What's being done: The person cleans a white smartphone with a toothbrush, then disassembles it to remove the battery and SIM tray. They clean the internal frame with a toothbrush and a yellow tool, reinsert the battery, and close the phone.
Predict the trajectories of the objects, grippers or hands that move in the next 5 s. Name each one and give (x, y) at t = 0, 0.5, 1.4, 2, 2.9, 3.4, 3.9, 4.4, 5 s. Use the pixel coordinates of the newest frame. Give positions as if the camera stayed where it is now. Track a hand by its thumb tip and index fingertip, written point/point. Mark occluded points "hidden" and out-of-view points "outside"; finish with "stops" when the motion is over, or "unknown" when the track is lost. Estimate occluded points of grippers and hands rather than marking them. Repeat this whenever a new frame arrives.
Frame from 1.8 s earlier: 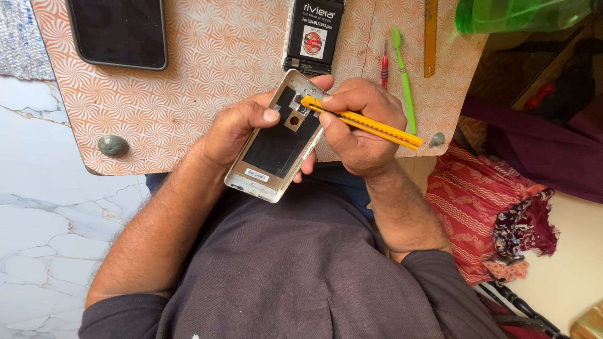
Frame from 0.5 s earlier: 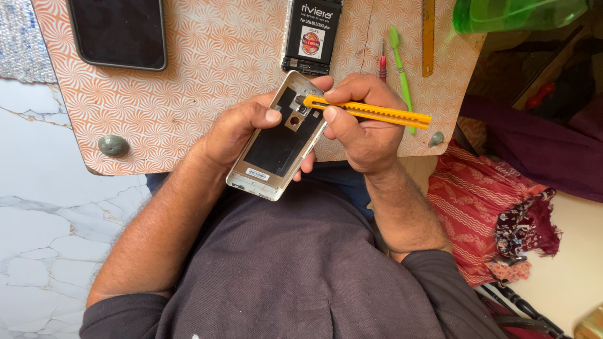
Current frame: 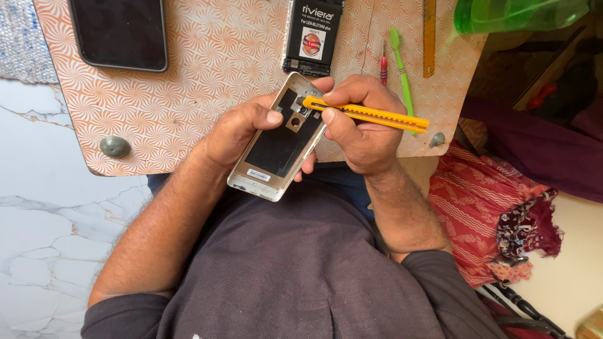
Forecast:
gold phone back cover: (281, 137) (280, 137) (280, 136) (280, 136) (279, 135) (269, 113) (250, 106) (256, 103) (260, 103)
yellow utility knife: (366, 113) (372, 113) (371, 112) (371, 112) (367, 118) (445, 120) (413, 126) stops
green toothbrush: (403, 77) (403, 77) (403, 77) (403, 77) (403, 77) (403, 77) (403, 77) (394, 70) (392, 65)
left hand: (278, 116)/(326, 86) (275, 115)/(326, 84) (275, 113)/(324, 81) (274, 113)/(325, 83) (273, 111)/(324, 82) (253, 91)/(298, 52) (217, 66)/(271, 61) (221, 57)/(286, 61) (225, 57)/(291, 59)
right hand: (327, 110)/(332, 101) (333, 110)/(339, 102) (334, 106)/(340, 97) (336, 107)/(340, 98) (328, 109)/(334, 101) (405, 98)/(417, 92) (404, 93)/(400, 79) (387, 82)/(397, 83) (390, 78)/(400, 82)

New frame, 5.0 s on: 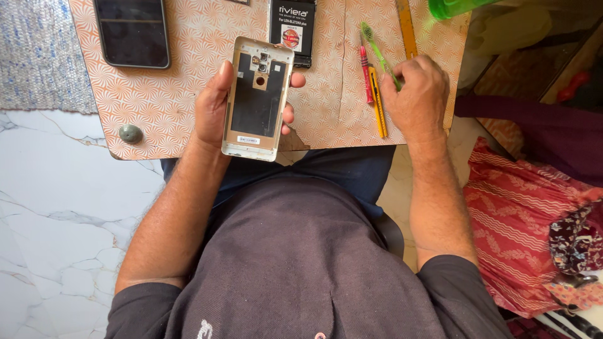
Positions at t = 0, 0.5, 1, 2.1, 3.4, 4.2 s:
gold phone back cover: (257, 99) (264, 99) (269, 106) (261, 94) (239, 90) (270, 114)
green toothbrush: (381, 57) (320, 85) (299, 69) (299, 138) (473, 64) (543, 20)
left hand: (223, 59)/(283, 59) (233, 64)/(278, 40) (245, 69)/(290, 45) (219, 60)/(284, 62) (234, 81)/(217, 47) outside
right hand: (387, 74)/(397, 77) (343, 97)/(337, 82) (311, 85)/(304, 69) (317, 141)/(305, 138) (435, 87)/(445, 65) (480, 46)/(504, 16)

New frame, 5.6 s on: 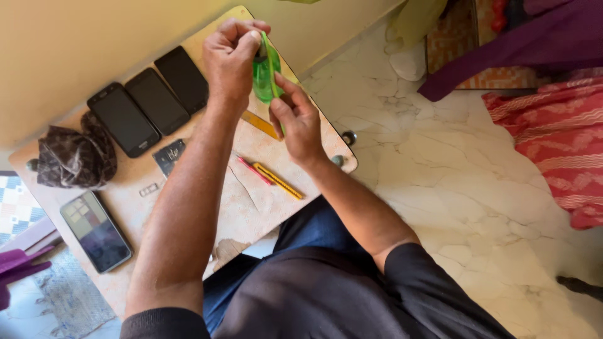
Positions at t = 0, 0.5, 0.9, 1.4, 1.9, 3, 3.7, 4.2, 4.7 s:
gold phone back cover: (186, 242) (186, 242) (186, 242) (172, 242) (151, 260) (137, 264) stops
green toothbrush: (273, 79) (283, 115) (238, 177) (222, 205) (177, 227) (187, 213) (194, 209) (193, 216) (205, 200)
left hand: (261, 19)/(266, 25) (195, 132)/(186, 113) (199, 214)/(139, 212) (181, 221)/(186, 207) (167, 242)/(173, 198) (129, 248)/(187, 202) (119, 241)/(191, 198) stops
right hand: (272, 97)/(272, 70) (293, 122)/(278, 100) (248, 183)/(231, 166) (237, 218)/(223, 200) (202, 227)/(172, 228) (207, 207)/(182, 210) (213, 210)/(192, 211) (212, 212)/(189, 213) (226, 196)/(201, 200)

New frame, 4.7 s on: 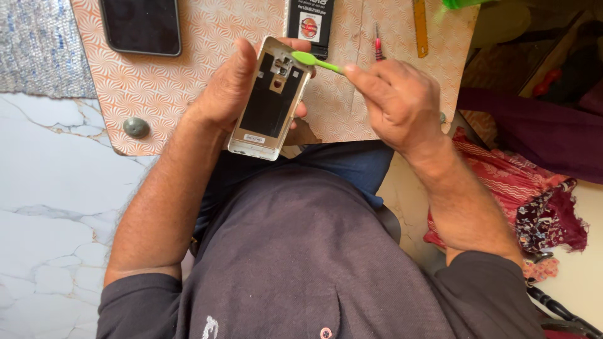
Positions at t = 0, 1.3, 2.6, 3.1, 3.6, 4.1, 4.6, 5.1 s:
gold phone back cover: (270, 99) (270, 97) (283, 92) (284, 106) (288, 107) (287, 105) (289, 101) (285, 98)
green toothbrush: (340, 70) (329, 90) (292, 181) (280, 196) (271, 195) (293, 185) (355, 73) (340, 84)
left hand: (237, 45)/(304, 46) (221, 36)/(306, 46) (272, 70)/(314, 52) (270, 88)/(328, 68) (283, 88)/(328, 71) (274, 83)/(330, 55) (281, 70)/(331, 45) (277, 66)/(330, 44)
right hand: (363, 84)/(347, 69) (350, 99)/(343, 83) (277, 162)/(309, 152) (268, 181)/(302, 164) (266, 178)/(302, 162) (275, 168)/(304, 147) (371, 90)/(363, 61) (360, 94)/(353, 68)

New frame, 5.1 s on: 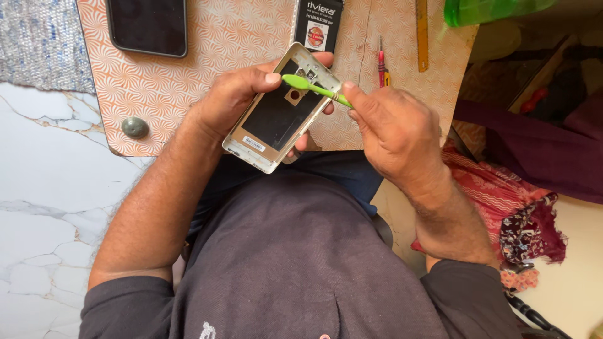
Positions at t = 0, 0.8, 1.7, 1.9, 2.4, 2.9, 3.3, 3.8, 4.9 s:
gold phone back cover: (282, 108) (279, 106) (276, 85) (272, 86) (277, 91) (308, 92) (308, 91) (340, 74) (309, 80)
green toothbrush: (336, 97) (330, 89) (349, 125) (359, 115) (369, 108) (374, 81) (375, 80) (421, 133) (346, 180)
left hand: (275, 78)/(328, 57) (265, 43)/(330, 62) (239, 28)/(303, 17) (234, 28)/(300, 13) (226, 41)/(294, 5) (285, 69)/(297, 11) (288, 71)/(299, 11) (286, 76)/(306, 35) (290, 78)/(289, 52)
right hand: (356, 108)/(350, 82) (361, 105)/(341, 93) (300, 136)/(314, 129) (298, 135)/(316, 128) (303, 128)/(315, 114) (323, 109)/(327, 101) (324, 109)/(327, 97) (362, 109)/(382, 88) (332, 118)/(345, 111)

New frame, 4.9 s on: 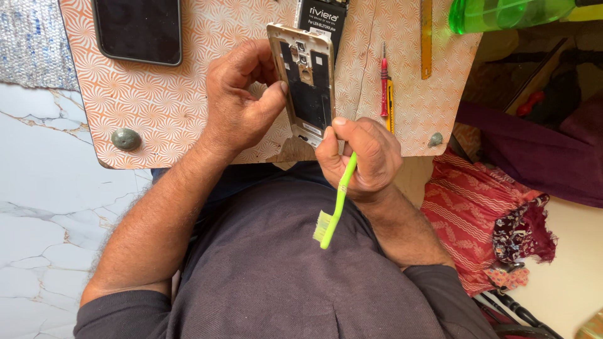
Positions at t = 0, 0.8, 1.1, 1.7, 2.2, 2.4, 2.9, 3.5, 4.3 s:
green toothbrush: (342, 190) (346, 193) (349, 193) (317, 204) (331, 192) (337, 192) (412, 116) (392, 74) (386, 78)
left hand: (285, 83)/(284, 56) (281, 75)/(285, 52) (272, 82)/(287, 73) (269, 78)/(270, 74) (274, 84)/(275, 71) (274, 84)/(276, 77) (241, 58)/(280, 26) (297, 84)/(285, 23) (300, 81)/(286, 22)
right hand: (328, 126)/(341, 120) (330, 126)/(342, 121) (334, 125)/(344, 121) (308, 139)/(315, 132) (319, 130)/(328, 124) (322, 128)/(331, 123) (334, 114)/(351, 97) (335, 110)/(332, 88) (332, 112)/(330, 90)

